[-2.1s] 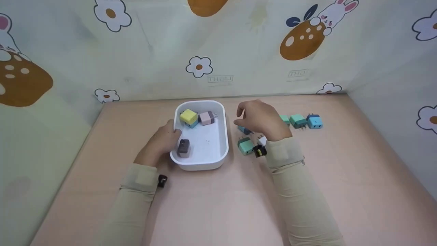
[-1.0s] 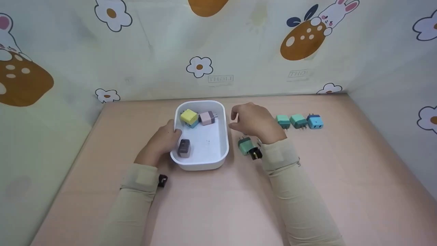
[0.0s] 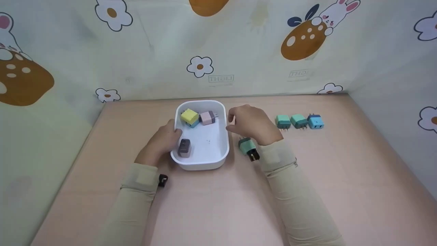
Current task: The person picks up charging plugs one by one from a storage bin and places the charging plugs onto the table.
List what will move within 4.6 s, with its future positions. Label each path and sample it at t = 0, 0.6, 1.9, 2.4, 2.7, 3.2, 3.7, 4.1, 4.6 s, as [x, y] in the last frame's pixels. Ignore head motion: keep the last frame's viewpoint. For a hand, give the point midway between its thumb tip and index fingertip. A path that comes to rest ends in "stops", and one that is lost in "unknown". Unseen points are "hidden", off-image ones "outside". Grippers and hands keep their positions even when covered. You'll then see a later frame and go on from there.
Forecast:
right hand: [226, 128] [217, 129] [195, 140] [192, 128] [187, 123] [184, 118] [180, 117] [184, 118] [186, 122]

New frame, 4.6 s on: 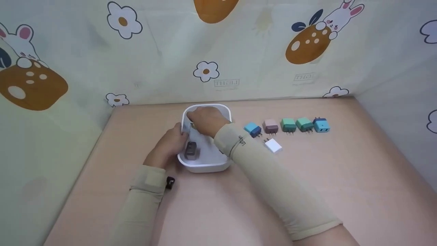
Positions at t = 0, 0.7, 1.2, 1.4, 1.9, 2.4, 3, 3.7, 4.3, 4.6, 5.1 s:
yellow charging plug: hidden [205, 127] [212, 128] [216, 130] [230, 126] [244, 123] [265, 123] [288, 129] [293, 137] [292, 140] [291, 142]
right hand: [193, 125] [201, 129] [208, 131] [211, 134] [223, 129] [239, 126] [259, 126] [284, 130] [289, 138] [288, 140] [289, 143]

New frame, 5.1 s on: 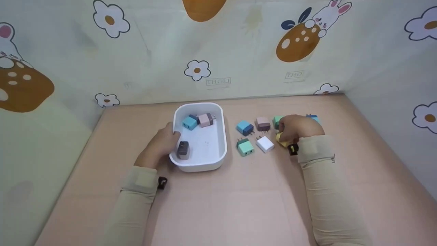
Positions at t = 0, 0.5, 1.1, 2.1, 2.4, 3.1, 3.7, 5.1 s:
right hand: [281, 140] [279, 141] [282, 141] [272, 129] [261, 126] [240, 126] [222, 131] [184, 152]

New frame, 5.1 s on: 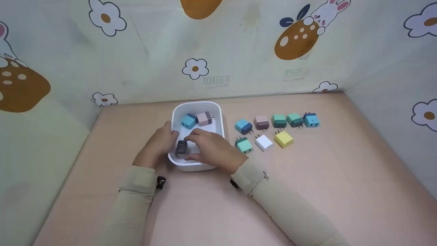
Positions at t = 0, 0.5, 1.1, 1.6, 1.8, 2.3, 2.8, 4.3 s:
pink and brown charging plug: [182, 149] [182, 149] [186, 150] [188, 149] [189, 149] [192, 139] [203, 124] [260, 102]
right hand: [182, 152] [176, 151] [181, 151] [182, 152] [184, 152] [186, 142] [196, 127] [251, 107]

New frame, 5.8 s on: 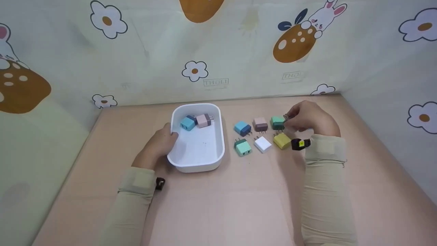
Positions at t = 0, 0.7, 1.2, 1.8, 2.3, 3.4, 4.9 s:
pink and brown charging plug: [291, 123] [294, 131] [295, 135] stops
right hand: [283, 126] [286, 134] [287, 136] [291, 140] [292, 141] [293, 139] [275, 119]

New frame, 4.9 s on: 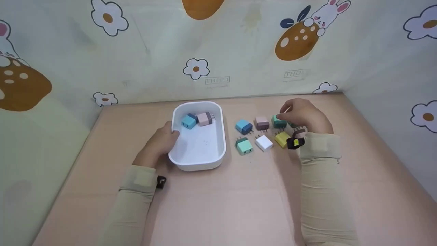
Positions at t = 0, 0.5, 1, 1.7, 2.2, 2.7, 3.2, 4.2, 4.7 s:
right hand: [276, 118] [268, 116] [257, 116] [243, 122] [239, 124] [227, 122] [204, 132] [196, 133] [197, 127]

